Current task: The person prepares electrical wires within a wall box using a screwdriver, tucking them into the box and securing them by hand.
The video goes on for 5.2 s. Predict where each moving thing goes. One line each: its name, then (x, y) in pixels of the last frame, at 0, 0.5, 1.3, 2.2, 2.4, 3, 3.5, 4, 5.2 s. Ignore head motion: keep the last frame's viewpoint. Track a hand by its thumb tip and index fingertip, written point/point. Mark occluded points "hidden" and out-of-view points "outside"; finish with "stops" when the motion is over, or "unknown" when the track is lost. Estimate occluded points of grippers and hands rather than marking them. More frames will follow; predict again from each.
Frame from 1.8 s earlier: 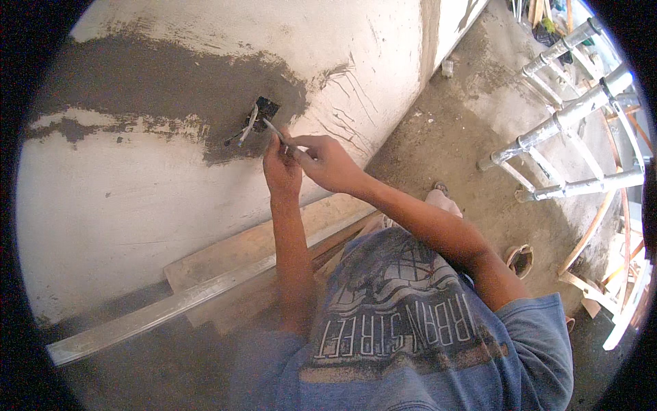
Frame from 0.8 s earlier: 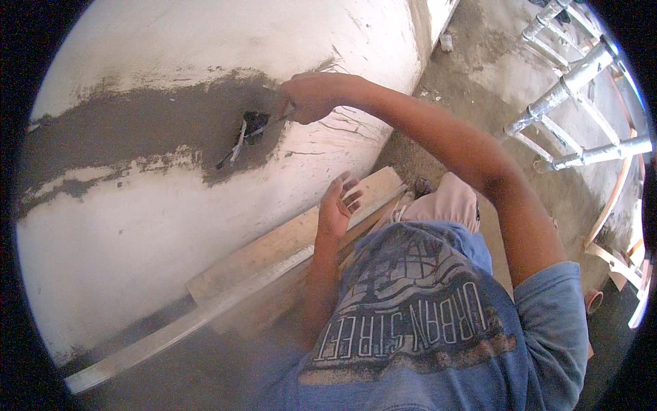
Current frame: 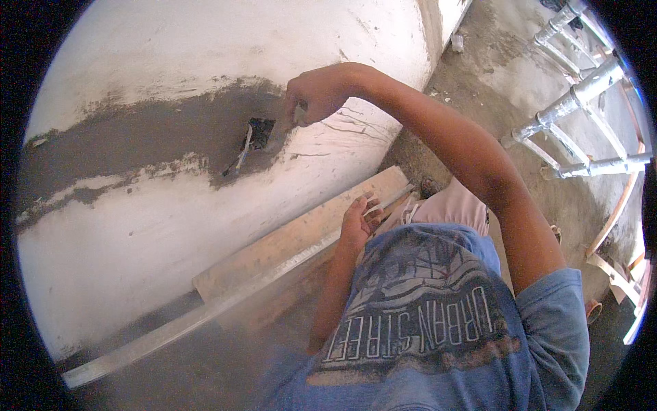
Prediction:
green and black screwdriver: (295, 111) (290, 120) (288, 130) (466, 156) (515, 179) (535, 158) (496, 150) (487, 167) (423, 147)
left hand: (362, 198)/(371, 194) (366, 201)/(374, 197) (306, 167)/(309, 161) (408, 227)/(404, 226) (413, 222)/(408, 224) (453, 244)/(446, 250) (505, 273)/(500, 274) (507, 311)/(502, 314) (281, 129)/(289, 125)
right hand: (303, 121)/(287, 124) (299, 127)/(284, 127) (298, 137)/(283, 133) (461, 151)/(460, 160) (514, 179)/(509, 185) (536, 162)/(535, 160) (506, 158)/(508, 154) (483, 178)/(476, 169) (436, 177)/(434, 158)

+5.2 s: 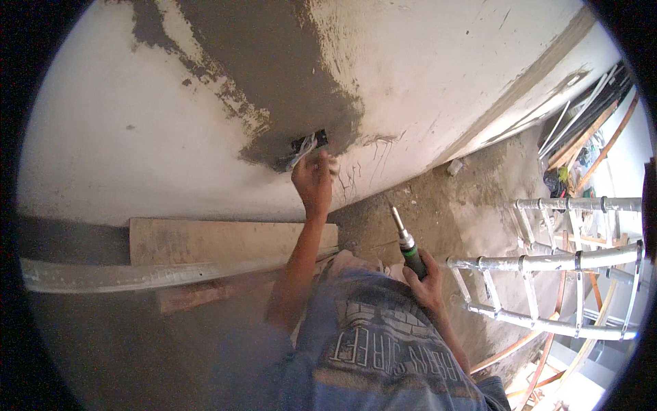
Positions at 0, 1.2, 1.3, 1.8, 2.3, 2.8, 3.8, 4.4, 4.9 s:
green and black screwdriver: (408, 244) (351, 197) (354, 195) (350, 198) stops
left hand: (324, 152)/(325, 151) (330, 153)/(335, 146) (329, 154)/(337, 149) (345, 178)/(354, 176) (337, 166)/(351, 172) (333, 165)/(349, 171) (325, 159)/(341, 161) (341, 159)/(350, 173) (344, 154)/(351, 170)
right hand: (405, 270)/(409, 255) (369, 227)/(359, 208) (353, 231)/(367, 199) (358, 223)/(369, 194) (361, 229)/(370, 205) (379, 229)/(373, 211) (372, 234)/(358, 213) (376, 231)/(364, 226) (353, 236)/(370, 212)

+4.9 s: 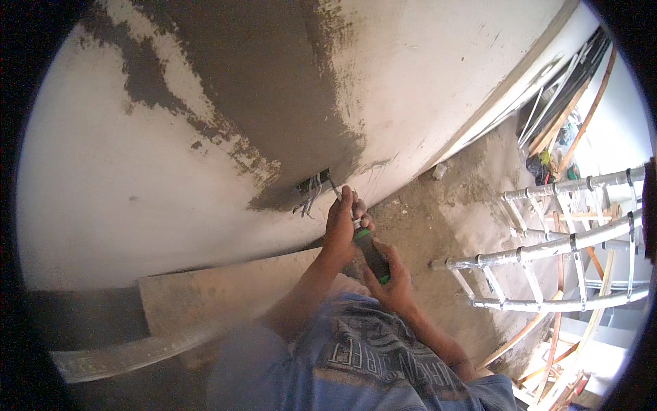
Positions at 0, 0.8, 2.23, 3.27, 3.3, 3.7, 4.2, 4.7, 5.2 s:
left hand: (346, 187)/(354, 201) (347, 183)/(356, 198) (353, 191)/(358, 205) (372, 211)/(373, 220) (372, 217)/(372, 225) (363, 236)/(366, 216) (369, 244)/(367, 213) (372, 252)/(371, 221) (366, 252)/(369, 219)
right hand: (367, 265)/(379, 239) (376, 261)/(373, 242) (369, 266)/(380, 242) (380, 260)/(388, 243) (381, 260)/(389, 243) (378, 271)/(387, 250) (375, 268)/(387, 252) (373, 272)/(389, 250) (390, 264)/(384, 253)

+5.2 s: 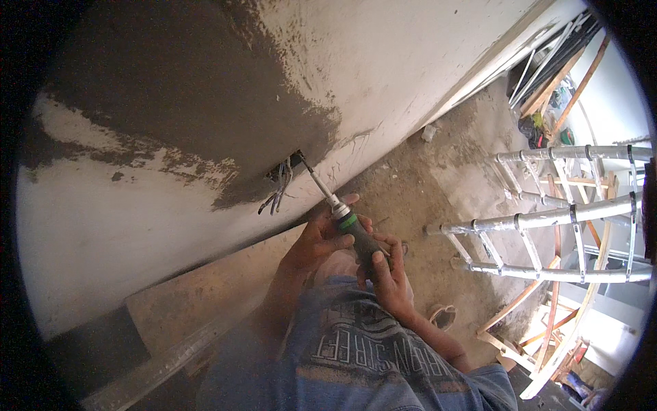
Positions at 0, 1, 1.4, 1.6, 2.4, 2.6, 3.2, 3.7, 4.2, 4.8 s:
green and black screwdriver: (346, 219) (348, 215) (351, 213) (348, 216) (354, 213) (353, 215) (369, 216) (351, 212) stops
left hand: (354, 239)/(354, 200) (357, 231)/(350, 195) (361, 228)/(355, 192) (331, 205)/(339, 178) (321, 181)/(319, 170) (308, 169)/(315, 166) (315, 169)/(326, 172) (320, 180)/(320, 170) (330, 187)/(330, 184) (361, 232)/(362, 202)
right hand: (381, 250)/(374, 237) (363, 263)/(377, 236) (375, 254)/(386, 230) (370, 255)/(376, 233) (381, 248)/(381, 233) (380, 248)/(378, 233) (396, 250)/(393, 236) (382, 242)/(377, 229) (386, 237)/(368, 233) (377, 256)/(381, 238)

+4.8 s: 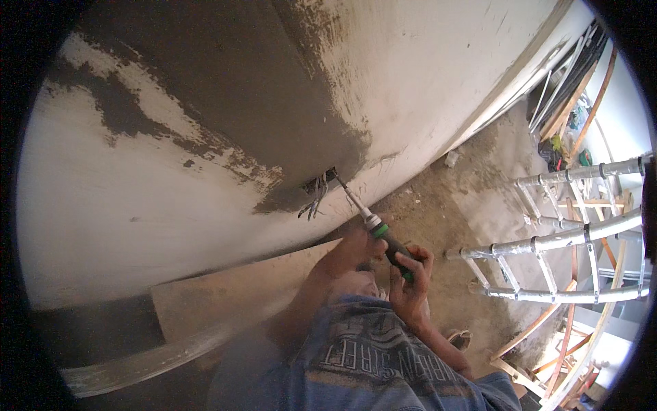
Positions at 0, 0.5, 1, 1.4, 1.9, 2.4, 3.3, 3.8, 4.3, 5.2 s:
green and black screwdriver: (377, 227) (371, 234) (354, 241) (352, 241) (346, 247) (345, 247) (341, 248) (342, 248) (342, 247) (341, 253)
left hand: (384, 246)/(386, 218) (350, 212)/(361, 203) (321, 209)/(326, 200) (323, 208)/(324, 195) (323, 209)/(327, 205) (322, 212)/(331, 210) (312, 211)/(324, 209) (313, 209)/(328, 206) (314, 209)/(328, 207) (315, 213)/(331, 212)
right hand: (398, 268)/(402, 252) (390, 270)/(397, 251) (373, 275)/(380, 254) (372, 274)/(376, 254) (366, 274)/(363, 252) (357, 282)/(361, 255) (348, 278)/(354, 243) (347, 280)/(352, 245) (348, 281)/(352, 251) (348, 285)/(350, 258)

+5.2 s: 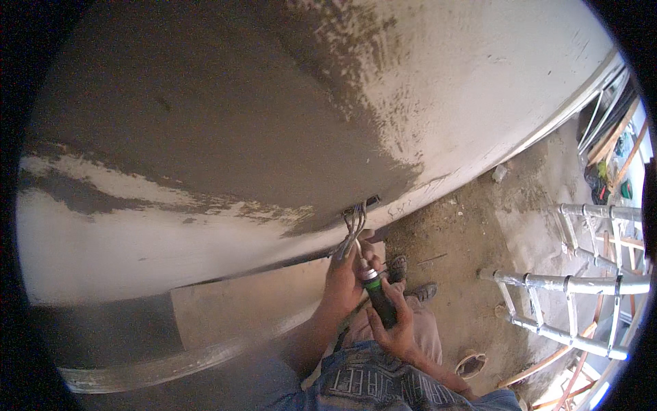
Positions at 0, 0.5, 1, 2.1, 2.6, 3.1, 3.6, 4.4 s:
green and black screwdriver: (372, 281) (370, 283) (374, 279) (373, 282) (375, 280) (399, 288) (456, 319) (468, 383)
left hand: (350, 236)/(368, 235) (354, 235)/(367, 244) (354, 233)/(368, 241) (355, 232)/(367, 244) (359, 228)/(366, 240) (354, 209)/(363, 210) (345, 202)/(351, 199) (478, 346)/(476, 349)
right hand: (373, 314)/(380, 285) (369, 316)/(384, 286) (375, 308)/(385, 286) (390, 313)/(376, 294) (402, 306)/(377, 298) (403, 323)/(414, 293) (450, 347)/(464, 321) (482, 368)/(462, 363)

